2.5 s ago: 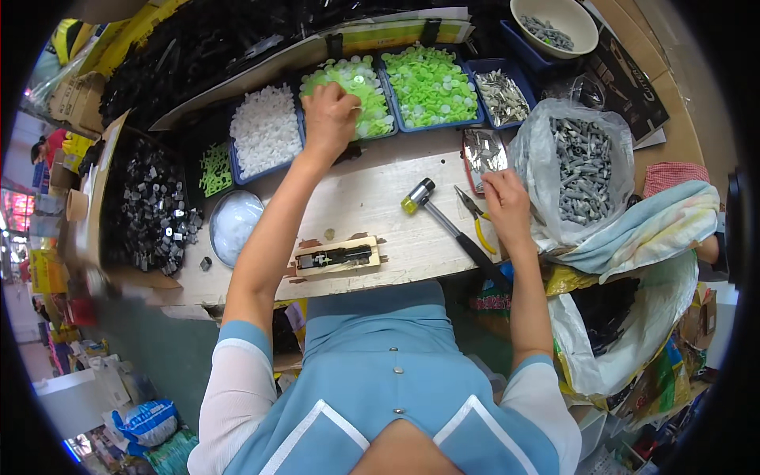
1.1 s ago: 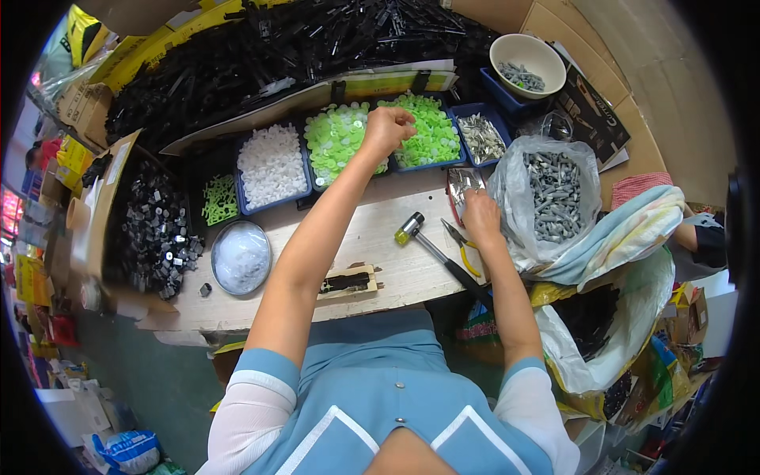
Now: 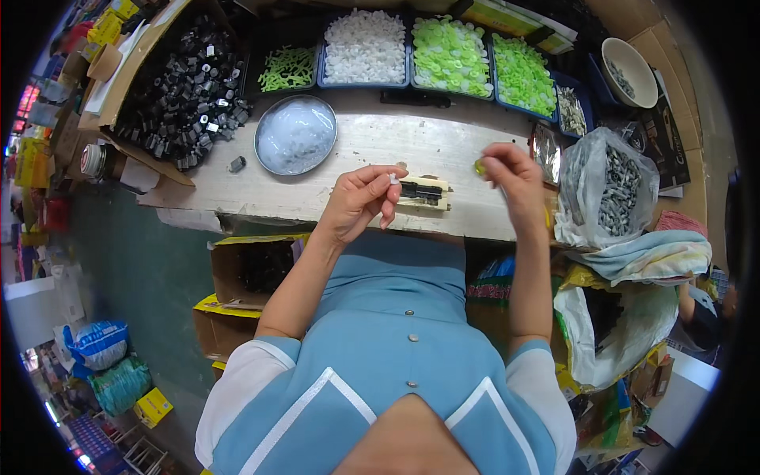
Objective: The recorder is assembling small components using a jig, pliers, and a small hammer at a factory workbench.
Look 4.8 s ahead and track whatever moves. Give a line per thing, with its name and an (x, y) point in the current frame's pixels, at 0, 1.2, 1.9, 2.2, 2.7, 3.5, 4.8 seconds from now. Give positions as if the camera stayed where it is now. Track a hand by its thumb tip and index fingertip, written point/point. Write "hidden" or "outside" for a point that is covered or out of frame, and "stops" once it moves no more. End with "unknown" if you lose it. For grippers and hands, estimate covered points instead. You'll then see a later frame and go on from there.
left hand: (387, 179)/(403, 173) (384, 194)/(394, 189) (388, 184)/(388, 174) (395, 195)/(395, 188) (396, 195)/(396, 188) (400, 192)/(402, 182) (296, 71)/(296, 69)
right hand: (487, 162)/(484, 154) (402, 195)/(396, 189) (421, 190)/(421, 185) (415, 193)/(413, 188) (414, 194)/(413, 193) (611, 173)/(611, 169) (610, 191)/(613, 183)

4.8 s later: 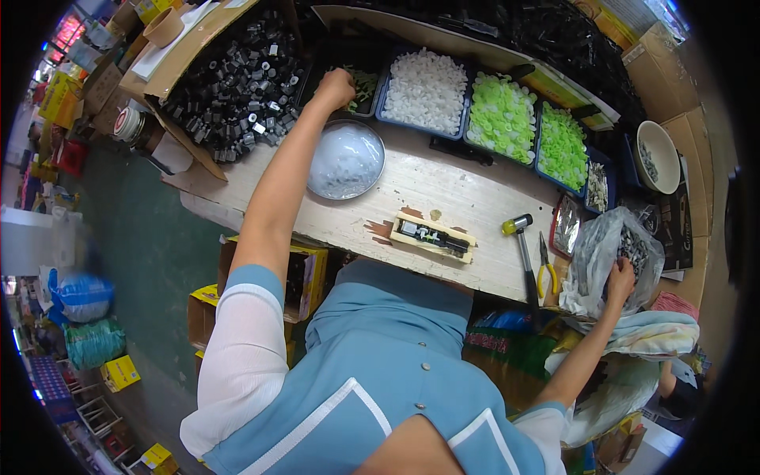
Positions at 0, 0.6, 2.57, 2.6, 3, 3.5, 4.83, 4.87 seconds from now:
thin green plastic lever: hidden (326, 85) (430, 216) (430, 216) (437, 235) (436, 242) (443, 239) (444, 239)
small grey plastic plunger: hidden hidden (449, 222) (449, 222) (457, 234) (460, 248) (456, 243) (457, 242)
left hand: (349, 92)/(349, 90) (323, 78)/(324, 77) (417, 221)/(419, 212) (417, 221)/(420, 213) (419, 230)/(423, 225) (428, 247)/(436, 235) (428, 239)/(430, 239) (428, 238)/(430, 238)
right hand: (616, 265)/(620, 257) (614, 255)/(620, 247) (446, 227)/(454, 217) (446, 227)/(454, 217) (448, 235)/(456, 226) (467, 253)/(469, 244) (473, 254)/(461, 246) (473, 253)/(461, 245)

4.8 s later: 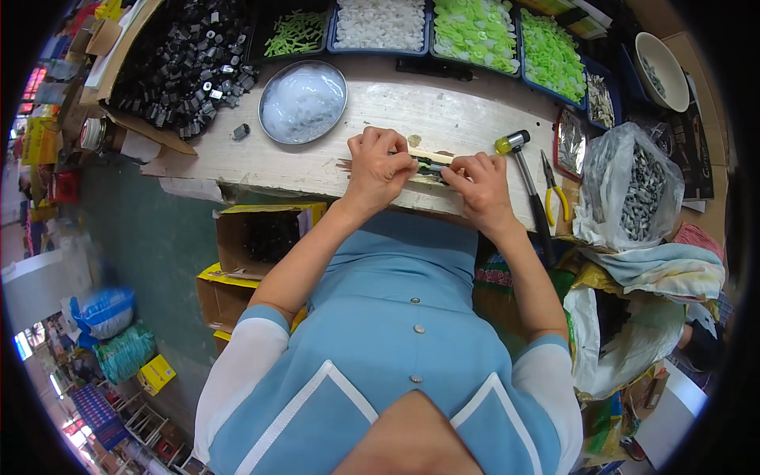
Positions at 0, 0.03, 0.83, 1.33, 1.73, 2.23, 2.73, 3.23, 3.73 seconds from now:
small hammer with yellow tip and black grip: (533, 195) (533, 195) (533, 195) (533, 195) (533, 195) (533, 195) (533, 195) (535, 194) (493, 205)
long black plastic housing cover: hidden hidden hidden hidden (547, 14) (423, 163) (419, 165) (422, 166) (427, 166)
left hand: (411, 171)/(412, 170) (411, 170)/(413, 169) (409, 177)/(410, 173) (411, 181)/(410, 178) (408, 173)/(407, 159) (380, 177)/(376, 153) (381, 170)/(383, 135) (387, 171)/(417, 159) (379, 167)/(419, 168)
right hand: (465, 182)/(450, 173) (465, 181)/(449, 173) outside outside outside (414, 172)/(408, 147) (402, 172)/(391, 148) (522, 174)/(531, 160) (482, 190)/(481, 177)

